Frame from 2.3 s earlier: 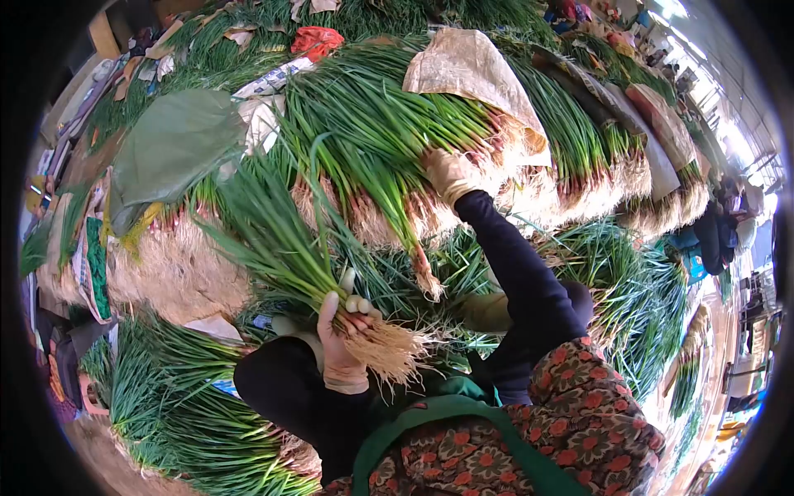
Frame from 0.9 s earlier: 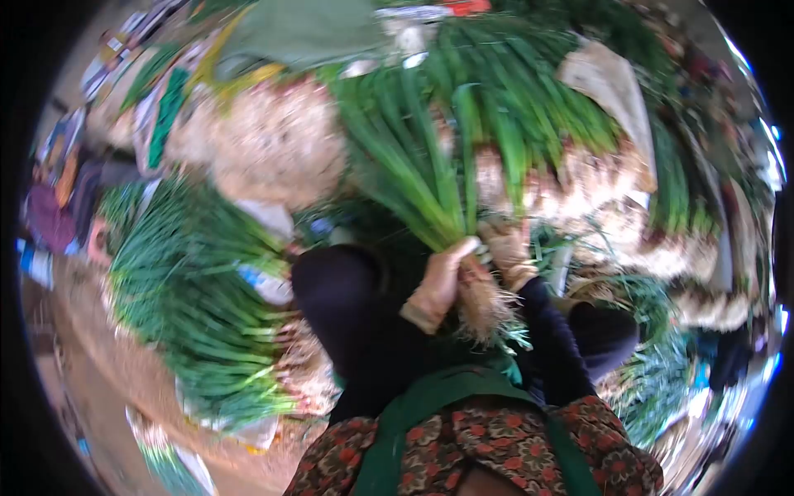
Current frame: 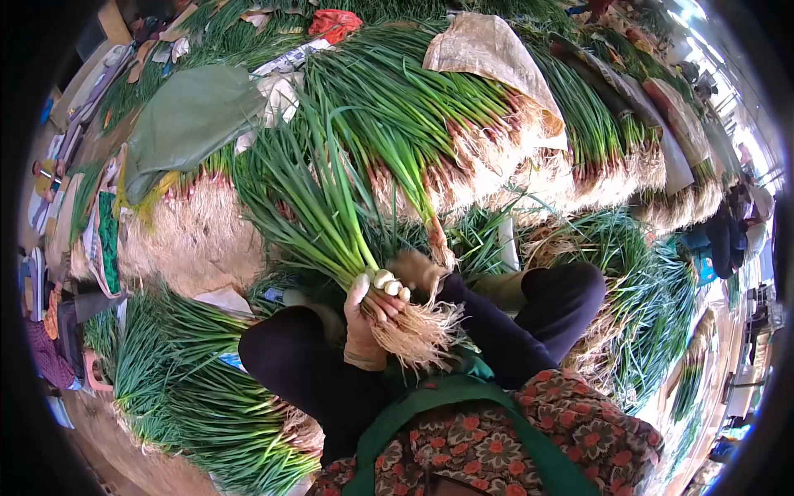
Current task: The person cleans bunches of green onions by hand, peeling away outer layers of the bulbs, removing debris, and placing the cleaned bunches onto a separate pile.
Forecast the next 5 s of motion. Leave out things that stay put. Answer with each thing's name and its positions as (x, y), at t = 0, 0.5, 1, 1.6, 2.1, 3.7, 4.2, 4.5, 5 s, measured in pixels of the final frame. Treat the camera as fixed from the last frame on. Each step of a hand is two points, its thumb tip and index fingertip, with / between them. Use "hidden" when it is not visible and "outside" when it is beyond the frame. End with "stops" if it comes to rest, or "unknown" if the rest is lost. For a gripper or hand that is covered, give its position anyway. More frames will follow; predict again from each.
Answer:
bunch of green onions: (341, 248) (353, 250) (352, 256) (350, 254) (360, 246) (360, 249) (365, 245) (342, 257) (334, 223)
green onion stalk: (416, 192) (409, 201) (408, 203) (403, 193) (389, 229) hidden hidden hidden hidden
left hand: (361, 277)/(386, 277) (386, 269)/(410, 262) (383, 278)/(402, 277) (375, 281)/(396, 263) (389, 274)/(409, 269) (377, 280)/(401, 280) (381, 280)/(409, 274) (326, 293)/(344, 286) (333, 244)/(368, 236)
right hand: (385, 269)/(386, 264) (429, 251)/(438, 252) (401, 243)/(384, 257) (402, 212)/(417, 208) (405, 250)/(404, 253) (488, 235)/(491, 237) (398, 253)/(392, 259) (449, 311)/(456, 310) (389, 184)/(403, 174)

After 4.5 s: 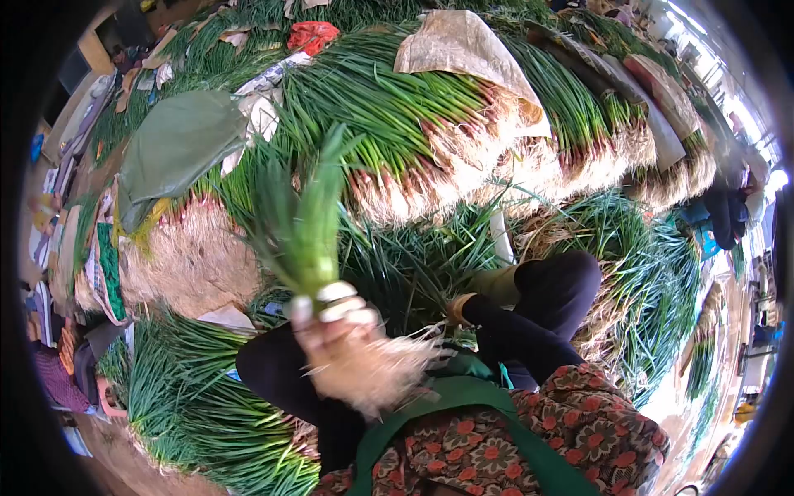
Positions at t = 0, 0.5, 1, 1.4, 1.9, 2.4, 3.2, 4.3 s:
bunch of green onions: (316, 267) (313, 234) (317, 240) (325, 230) (329, 240) (291, 254) (319, 243) (327, 245)
left hand: (304, 302)/(320, 294) (314, 255)/(348, 244) (362, 278)/(380, 259) (344, 255)/(373, 244) (357, 265)/(381, 255) (303, 283)/(328, 258) (347, 262)/(367, 252) (354, 269)/(372, 260)
right hand: (445, 310)/(452, 309) (368, 191)/(383, 179) (598, 225)/(600, 218) (554, 226)/(549, 222) (407, 288)/(398, 284) (417, 304)/(417, 307) (401, 278)/(392, 273) (411, 298)/(407, 293)

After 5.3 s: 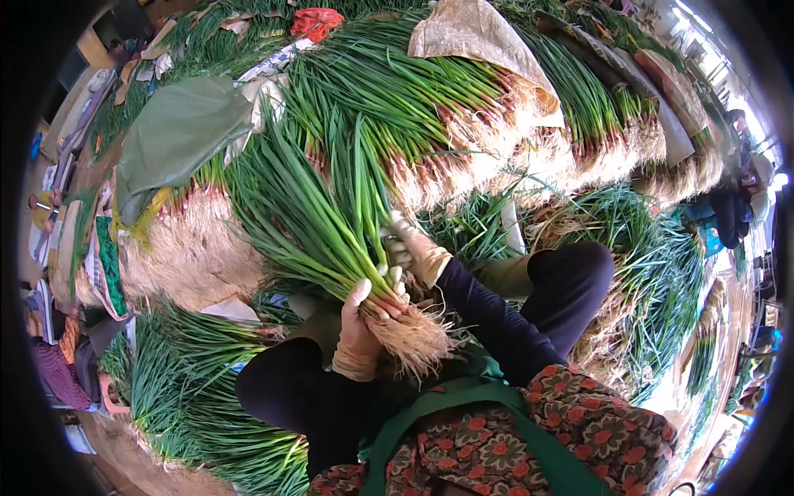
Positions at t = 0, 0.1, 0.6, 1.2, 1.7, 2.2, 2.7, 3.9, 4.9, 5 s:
bunch of green onions: (337, 254) (339, 254) (333, 248) (337, 241) (341, 238) (337, 236) (337, 245) (345, 247) (325, 239) (328, 238)
left hand: (363, 284)/(386, 267) (367, 283)/(386, 261) (351, 273)/(383, 258) (356, 270)/(380, 262) (369, 269)/(392, 262) (344, 272)/(375, 264) (336, 274)/(361, 263) (368, 271)/(394, 265) (347, 266)/(371, 251) (353, 265)/(375, 250)
right hand: (396, 216)/(384, 238) (380, 220)/(372, 237) (387, 247)/(394, 248) (397, 235)/(394, 248) (382, 242)/(388, 239) (408, 232)/(407, 243) (373, 301)/(373, 297) (397, 247)/(397, 245) (396, 285)/(391, 278) (404, 284)/(395, 277)

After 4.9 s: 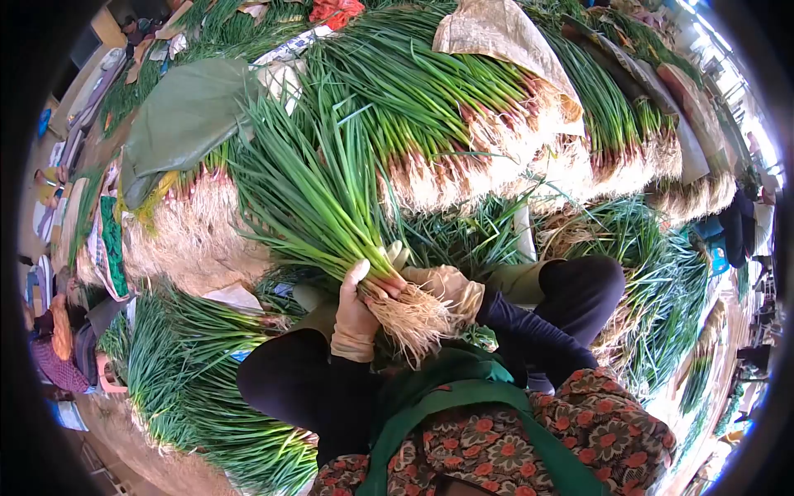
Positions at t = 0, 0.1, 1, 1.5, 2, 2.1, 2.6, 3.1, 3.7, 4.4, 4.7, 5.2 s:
bunch of green onions: (337, 236) (341, 235) (310, 240) (322, 230) (328, 228) (328, 226) (342, 229) (314, 243) (338, 233) (324, 238) (331, 233) (344, 230)
left hand: (358, 265)/(384, 251) (365, 265)/(389, 250) (328, 268)/(352, 236) (343, 261)/(370, 244) (345, 258)/(375, 242) (340, 258)/(369, 240) (366, 254)/(391, 245) (307, 274)/(343, 242) (348, 263)/(377, 245) (323, 268)/(360, 239) (329, 266)/(373, 243) (357, 261)/(388, 242)
right hand: (408, 287)/(402, 279) (416, 287)/(406, 278) (397, 286)/(392, 284) (377, 188)/(387, 177) (384, 191)/(389, 184) (381, 184)/(383, 177) (407, 241)/(405, 244) (421, 292)/(424, 289) (395, 271)/(389, 265) (414, 270)/(413, 269) (372, 184)/(377, 167) (415, 284)/(407, 272)

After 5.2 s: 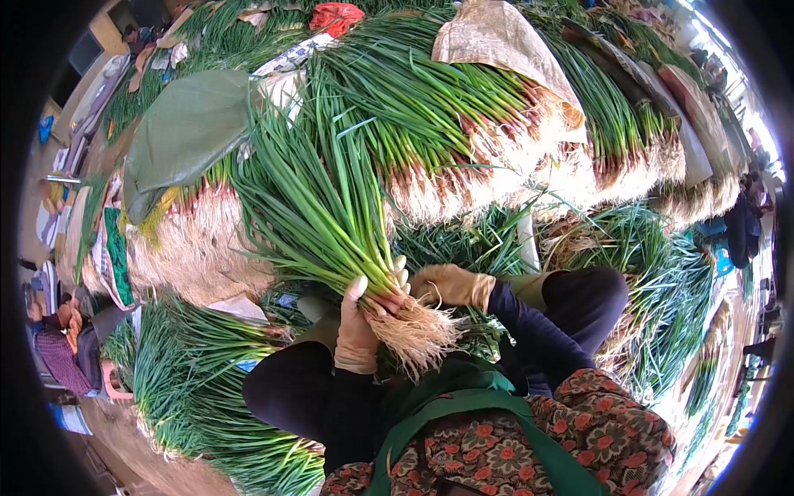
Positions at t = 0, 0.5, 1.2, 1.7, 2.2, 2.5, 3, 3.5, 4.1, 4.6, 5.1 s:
bunch of green onions: (345, 248) (342, 253) (339, 254) (327, 252) (350, 247) (347, 249) (300, 253) (328, 253) (360, 251) (368, 260) (346, 276)
bent green onion stalk: hidden hidden hidden hidden hidden hidden hidden hidden hidden (422, 240) (561, 170)
left hand: (358, 279)/(389, 259) (350, 282)/(388, 266) (343, 291)/(374, 275) (326, 286)/(375, 259) (377, 279)/(403, 279) (366, 281)/(391, 273) (303, 285)/(321, 276) (328, 283)/(367, 256) (361, 287)/(400, 271) (383, 301)/(409, 284) (342, 309)/(384, 278)
right hand: (417, 299)/(409, 286) (425, 221)/(413, 227) (400, 245)/(409, 245) (370, 189)/(378, 185) (401, 272)/(401, 260) (424, 249)/(433, 248) (409, 237)/(410, 230) (431, 203)/(421, 195) (432, 314)/(419, 320) (418, 259)/(416, 259) (575, 206)/(562, 201)

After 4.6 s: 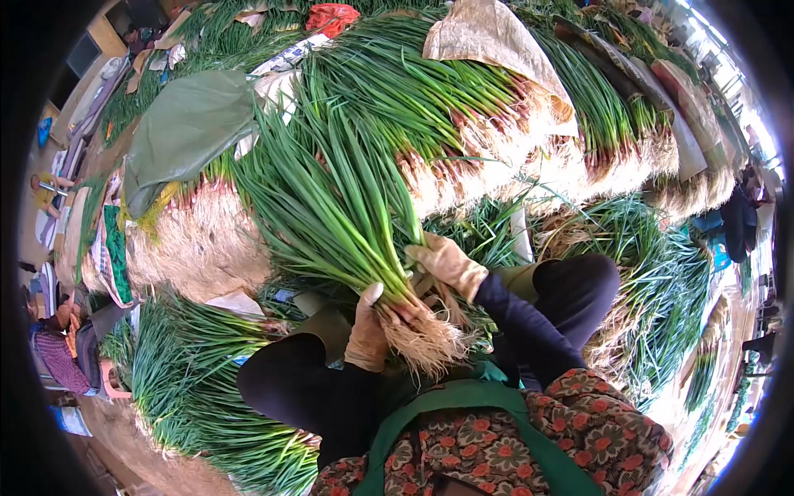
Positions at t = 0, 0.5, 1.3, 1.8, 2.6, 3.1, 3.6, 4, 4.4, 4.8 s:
bunch of green onions: (360, 248) (338, 261) (318, 248) (327, 241) (343, 245) (339, 253) (339, 254) (340, 247) (342, 243) (346, 248)
bent green onion stalk: (413, 229) (545, 157) hidden hidden hidden hidden hidden hidden hidden hidden
green onion stalk: hidden hidden hidden hidden hidden hidden hidden (395, 150) (392, 186) (383, 216)
left hand: (374, 287)/(400, 272) (334, 293)/(373, 262) (324, 279)/(360, 247) (345, 268)/(379, 250) (358, 276)/(389, 256) (342, 285)/(384, 261) (336, 288)/(372, 262) (340, 275)/(381, 246) (357, 272)/(390, 254) (347, 276)/(386, 257)
right hand: (409, 248)/(408, 248) (559, 191)/(548, 187) (456, 300)/(464, 295) (395, 187)/(408, 183) (401, 232)/(406, 231) (409, 201)/(403, 209) (375, 222)/(368, 238) (408, 188)/(414, 182) (411, 245)/(419, 239) (418, 239)/(409, 247)

